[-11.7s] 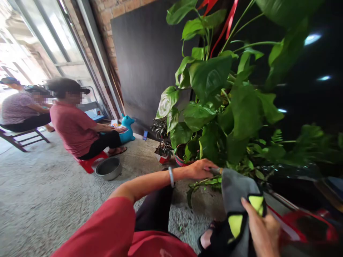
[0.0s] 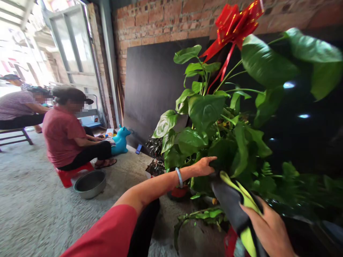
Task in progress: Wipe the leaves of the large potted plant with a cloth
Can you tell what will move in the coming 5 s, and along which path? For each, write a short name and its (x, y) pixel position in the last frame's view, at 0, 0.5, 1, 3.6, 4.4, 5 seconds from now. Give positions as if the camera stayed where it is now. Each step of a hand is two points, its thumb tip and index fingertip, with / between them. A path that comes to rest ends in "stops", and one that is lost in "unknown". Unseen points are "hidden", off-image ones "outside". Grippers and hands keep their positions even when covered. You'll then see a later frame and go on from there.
gray and yellow-green cloth: (237, 208) (262, 179) (296, 137) (200, 196) (250, 193) (236, 171)
left hand: (214, 172)/(217, 158) (210, 177)/(216, 165) (240, 160)/(243, 158) (174, 155)/(181, 146) (190, 181)/(198, 166) (198, 166)/(199, 171)

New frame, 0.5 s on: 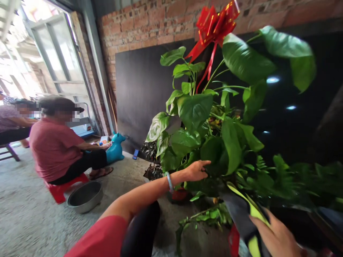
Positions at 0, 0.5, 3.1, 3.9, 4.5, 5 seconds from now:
gray and yellow-green cloth: (254, 173) (281, 127) (195, 198) (243, 189) (229, 168) (223, 156)
left hand: (206, 176)/(211, 163) (231, 156)/(235, 154) (168, 158)/(175, 147) (187, 183)/(194, 166) (193, 166)/(195, 171) (189, 166)/(191, 171)

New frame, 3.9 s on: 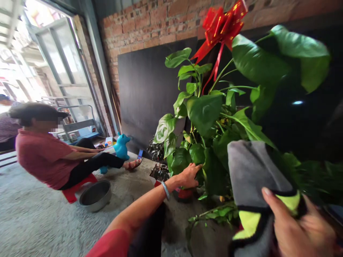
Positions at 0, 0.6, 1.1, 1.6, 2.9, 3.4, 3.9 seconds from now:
gray and yellow-green cloth: (257, 191) (241, 170) (234, 159) (233, 164) (201, 215) (199, 203) (197, 212)
left hand: (196, 184)/(202, 167) (202, 167)/(203, 172) (198, 167)/(199, 173) (199, 169)/(198, 174) (175, 170)/(173, 170) unknown
right hand: (268, 185)/(273, 187) (245, 165)/(253, 158) (243, 161)/(250, 155) (229, 170)/(237, 162) (198, 193)/(199, 186) (202, 198)/(204, 188) (196, 190)/(197, 182)

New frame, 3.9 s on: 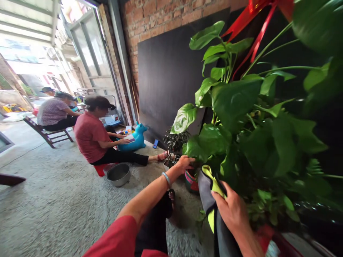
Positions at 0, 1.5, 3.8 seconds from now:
gray and yellow-green cloth: (214, 206) (215, 210) (227, 139)
left hand: (199, 159)/(195, 159) (203, 170)/(205, 163) unknown
right hand: (216, 184)/(216, 176) (216, 191)/(216, 186) (227, 149)/(232, 140)

